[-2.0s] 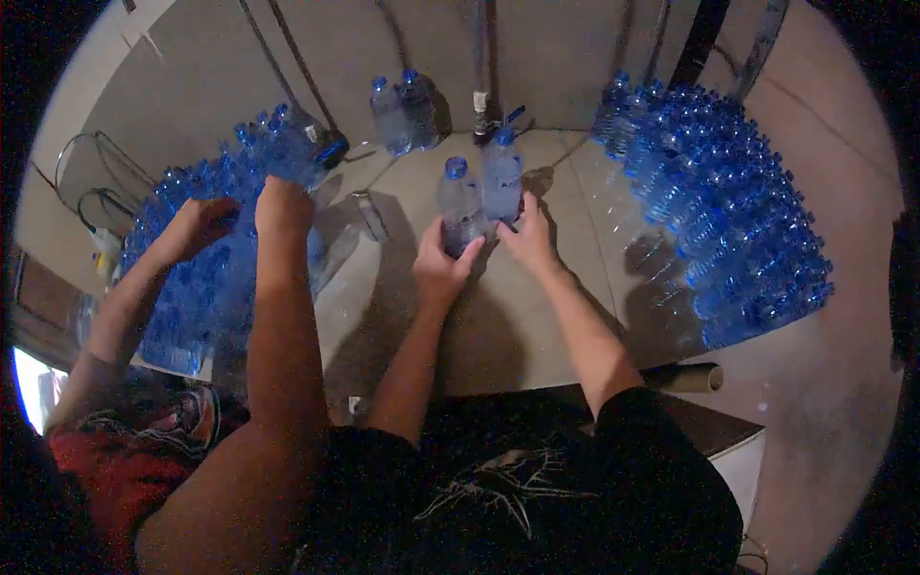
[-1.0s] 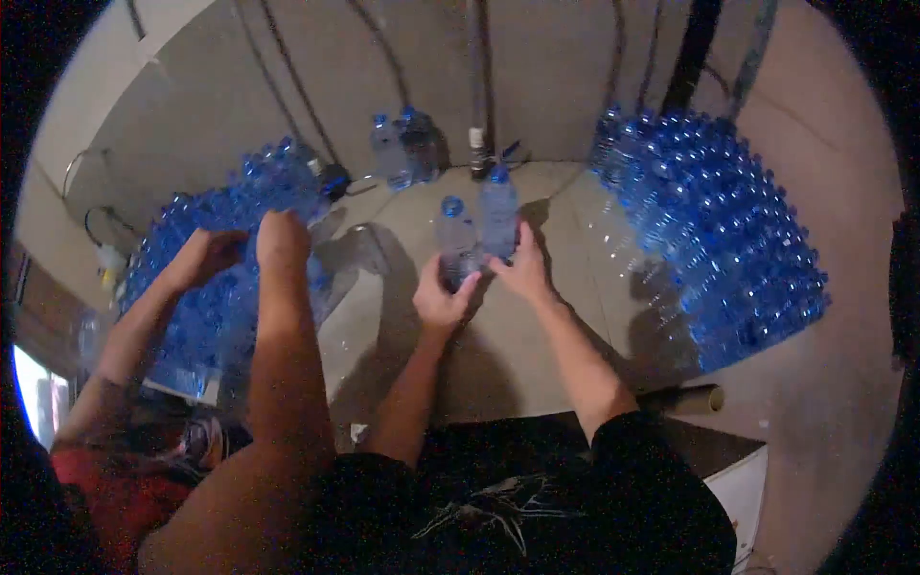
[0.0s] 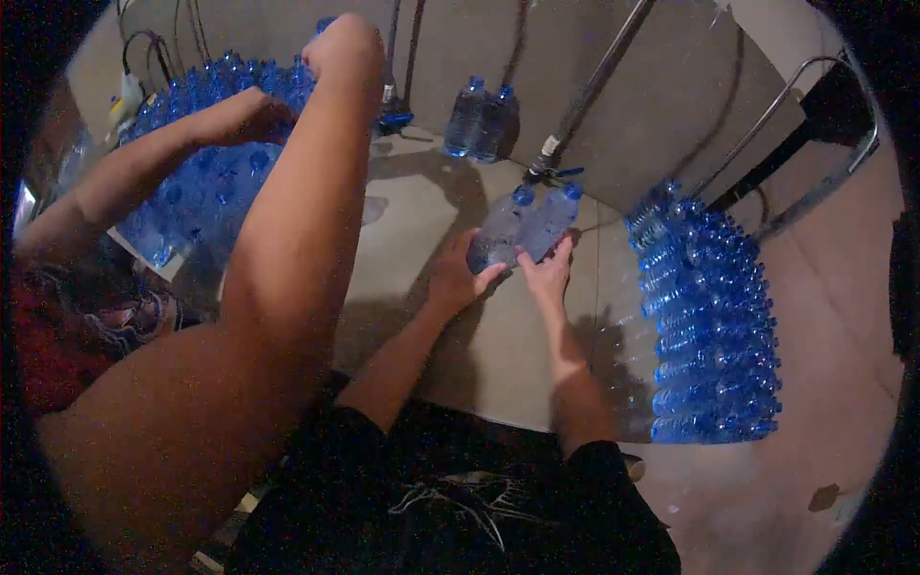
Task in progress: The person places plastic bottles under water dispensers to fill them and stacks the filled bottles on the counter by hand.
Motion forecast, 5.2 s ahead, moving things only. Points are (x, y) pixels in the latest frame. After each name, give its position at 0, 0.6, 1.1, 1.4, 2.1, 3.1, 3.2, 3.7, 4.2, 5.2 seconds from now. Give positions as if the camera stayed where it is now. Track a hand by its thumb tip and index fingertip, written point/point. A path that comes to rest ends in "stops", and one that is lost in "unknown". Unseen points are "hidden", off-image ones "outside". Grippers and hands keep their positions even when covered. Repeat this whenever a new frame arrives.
clear blue plastic bottle: (551, 223) (553, 218) (578, 270) (650, 322) hidden hidden hidden hidden hidden hidden
clear blue plastic bottle: (502, 231) (501, 230) (550, 224) (555, 224) stops
clear blue plastic bottle: hidden hidden hidden hidden hidden (524, 233) (521, 226) (520, 220) (510, 219) (518, 220)
left hand: (503, 269)/(477, 228) (503, 269)/(474, 230) (541, 255)/(534, 224) (540, 256)/(527, 224) (401, 315)/(390, 294) (524, 268)/(502, 229) (524, 258)/(499, 221) stops
right hand: (520, 248)/(560, 226) (524, 251)/(553, 238) (550, 294)/(579, 277) (621, 332)/(654, 337) (492, 240)/(519, 209) (565, 252)/(600, 242) (543, 257)/(584, 240) (528, 259)/(562, 239) (523, 259)/(556, 239) (527, 259)/(554, 246)

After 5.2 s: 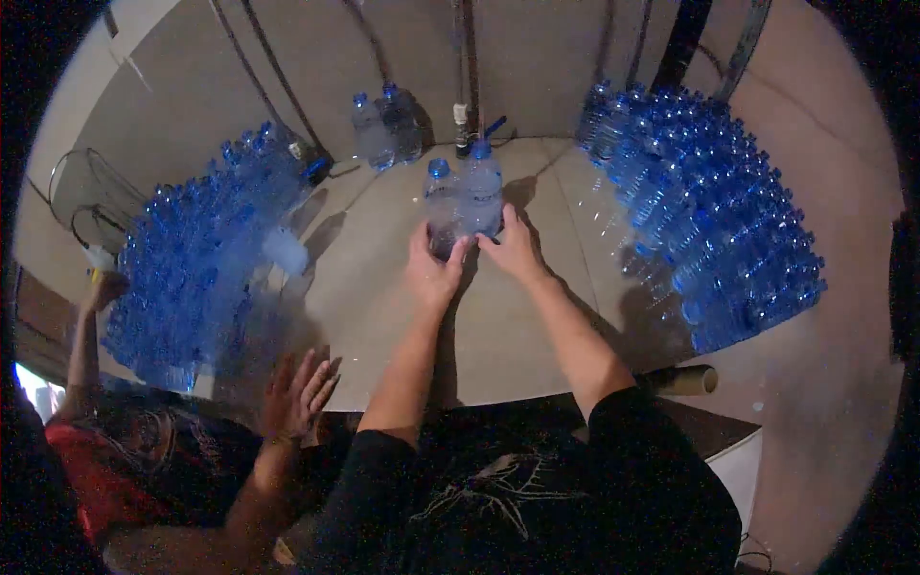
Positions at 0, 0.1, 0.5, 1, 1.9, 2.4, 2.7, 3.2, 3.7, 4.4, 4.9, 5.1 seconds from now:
clear blue plastic bottle: (482, 190) (481, 192) (480, 193) (482, 190) (481, 190) (479, 188) (512, 217) (566, 247) (682, 262) hidden hidden hidden
clear blue plastic bottle: (441, 208) (441, 210) (440, 210) (439, 210) (436, 211) (438, 210) (475, 193) stops
clear blue plastic bottle: hidden hidden hidden hidden hidden hidden hidden hidden hidden hidden (286, 289) (425, 263)
left hand: (462, 240)/(424, 223) (461, 242)/(424, 223) (462, 242)/(422, 224) (462, 241)/(422, 222) (460, 241)/(421, 221) (462, 241)/(426, 221) (483, 230)/(457, 203) (489, 226)/(462, 200) (481, 263)/(452, 232) (324, 397)/(315, 388) (346, 338)/(302, 317) (437, 296)/(397, 267)
right hand: (478, 237)/(499, 210) (479, 238)/(500, 213) (480, 237)/(500, 211) (479, 239)/(502, 205) (472, 230)/(498, 195) (471, 232)/(498, 203) (493, 255)/(526, 227) (545, 279)/(586, 253) (655, 272)/(699, 272) (238, 262)/(231, 233) (284, 273)/(273, 246) (409, 239)/(424, 205)

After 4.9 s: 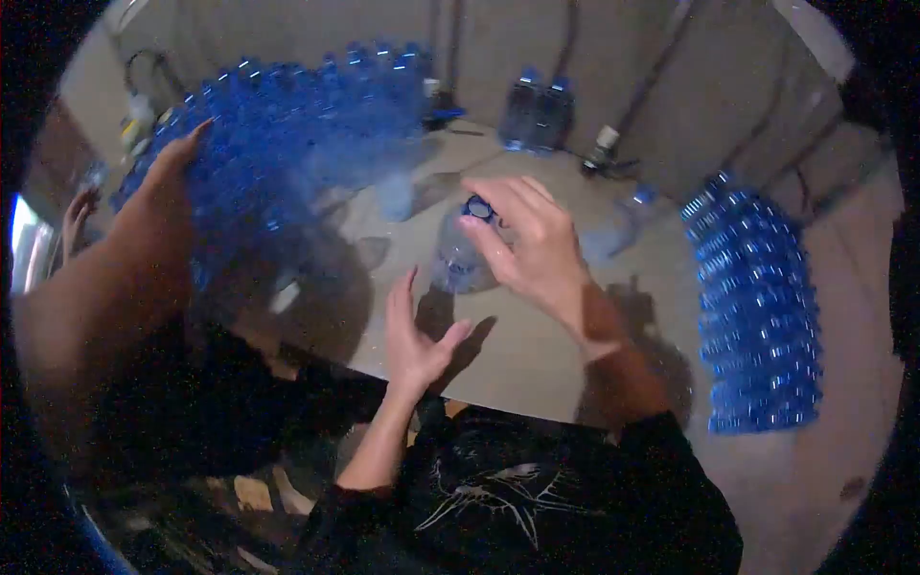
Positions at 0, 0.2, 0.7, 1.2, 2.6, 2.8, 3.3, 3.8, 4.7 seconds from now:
clear blue plastic bottle: (464, 246) (558, 268) (568, 233) stops
left hand: (461, 312)/(421, 273) (553, 302)/(523, 258) (571, 268)/(540, 233) (578, 268)/(543, 231) (575, 271)/(545, 231) (575, 272)/(543, 228) stops
right hand: (468, 226)/(470, 190) (595, 251)/(617, 226) (597, 262)/(629, 240) (586, 261)/(617, 242) (591, 264)/(621, 244) (589, 262)/(620, 242) (588, 259)/(616, 243) (585, 260)/(623, 238) (593, 255)/(628, 239)

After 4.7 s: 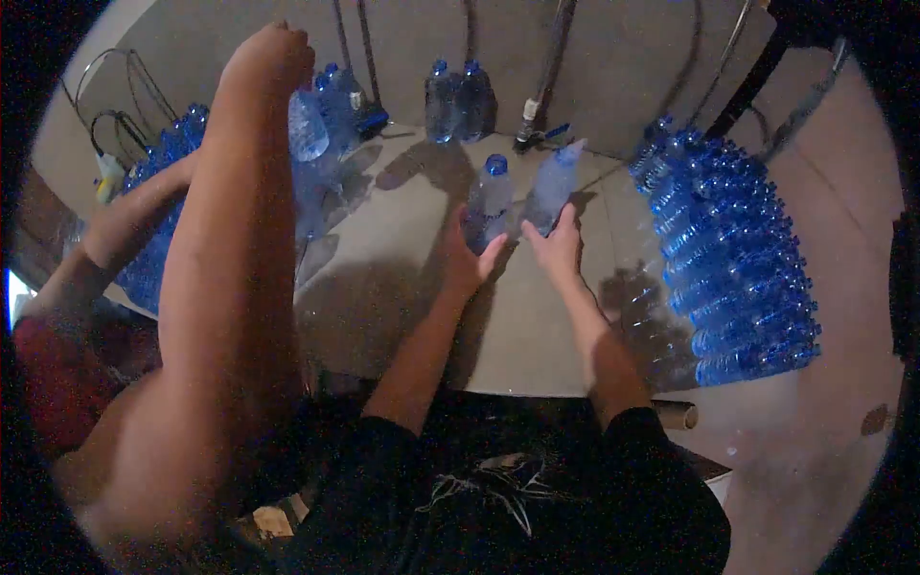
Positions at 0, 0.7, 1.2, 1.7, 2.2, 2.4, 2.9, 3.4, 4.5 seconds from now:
clear blue plastic bottle: (553, 188) (567, 226) (671, 332) hidden hidden hidden hidden hidden hidden
clear blue plastic bottle: (487, 204) (544, 182) (550, 193) stops
clear blue plastic bottle: hidden hidden hidden hidden hidden (233, 276) (481, 227) (475, 212) (472, 211)
left hand: (503, 236)/(466, 201) (541, 220)/(520, 184) (512, 259)/(489, 223) (452, 334)/(442, 308) (350, 384)/(342, 372) (346, 379)/(328, 362) (504, 261)/(469, 222) (497, 245)/(459, 217) (496, 243)/(456, 211)
right hand: (525, 221)/(561, 200) (544, 255)/(582, 234) (637, 343)/(680, 341) (676, 340)/(706, 339) (208, 262)/(192, 224) (257, 263)/(245, 241) (543, 234)/(583, 213) (521, 233)/(556, 206) (520, 231)/(559, 206)

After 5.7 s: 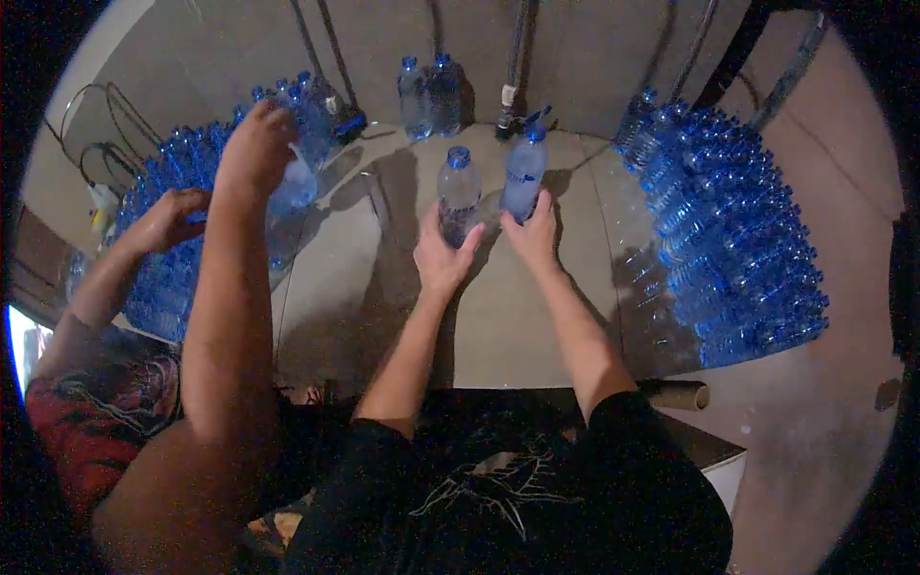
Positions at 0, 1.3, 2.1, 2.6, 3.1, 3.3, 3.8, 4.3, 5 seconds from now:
clear blue plastic bottle: (523, 175) (527, 173) (557, 209) (697, 349) hidden hidden hidden hidden hidden
clear blue plastic bottle: (459, 197) (457, 196) (530, 166) stops
clear blue plastic bottle: hidden hidden hidden hidden hidden hidden hidden (223, 226) (513, 232)
left hand: (480, 229)/(437, 202) (479, 227)/(438, 200) (533, 206)/(506, 178) (522, 210)/(496, 175) (502, 237)/(475, 196) (487, 269)/(461, 233) (392, 373)/(377, 346) (379, 403)/(363, 378) (508, 272)/(455, 225)
right hand: (504, 213)/(542, 185) (503, 204)/(546, 173) (532, 242)/(567, 222) (660, 354)/(693, 353) (688, 346)/(727, 356) (683, 353)/(711, 351) (297, 225)/(284, 198) (205, 199)/(193, 191) (513, 200)/(517, 167)

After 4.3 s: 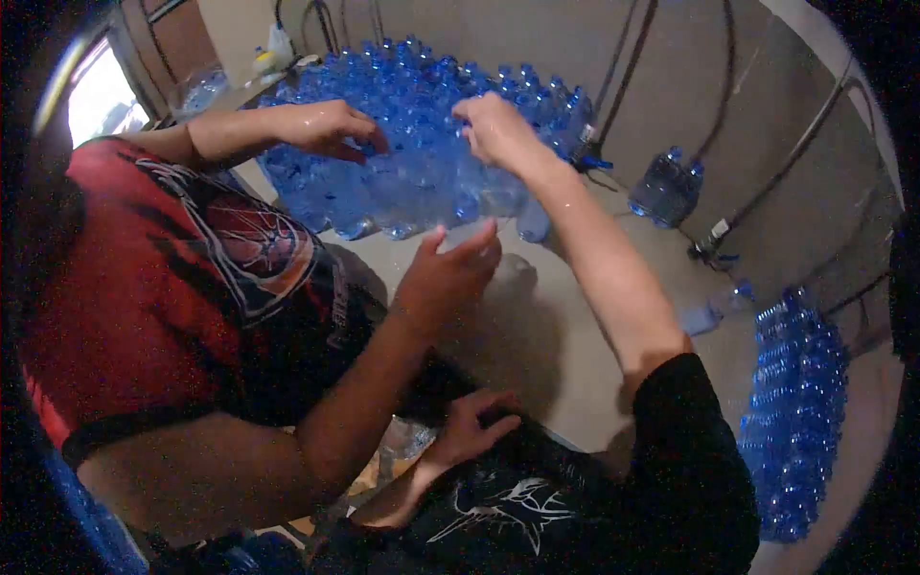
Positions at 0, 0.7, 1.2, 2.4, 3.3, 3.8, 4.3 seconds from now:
clear blue plastic bottle: (467, 172) (718, 359) (697, 357) (678, 304) stops
left hand: (514, 423)/(512, 394) (675, 377)/(670, 322) (703, 346)/(695, 349) (674, 338)/(662, 297) stops
right hand: (467, 134)/(457, 116) (731, 338)/(745, 318) (729, 345)/(736, 343) (676, 329)/(710, 322) (675, 332)/(713, 325) (678, 330)/(716, 323) (682, 326)/(720, 319)

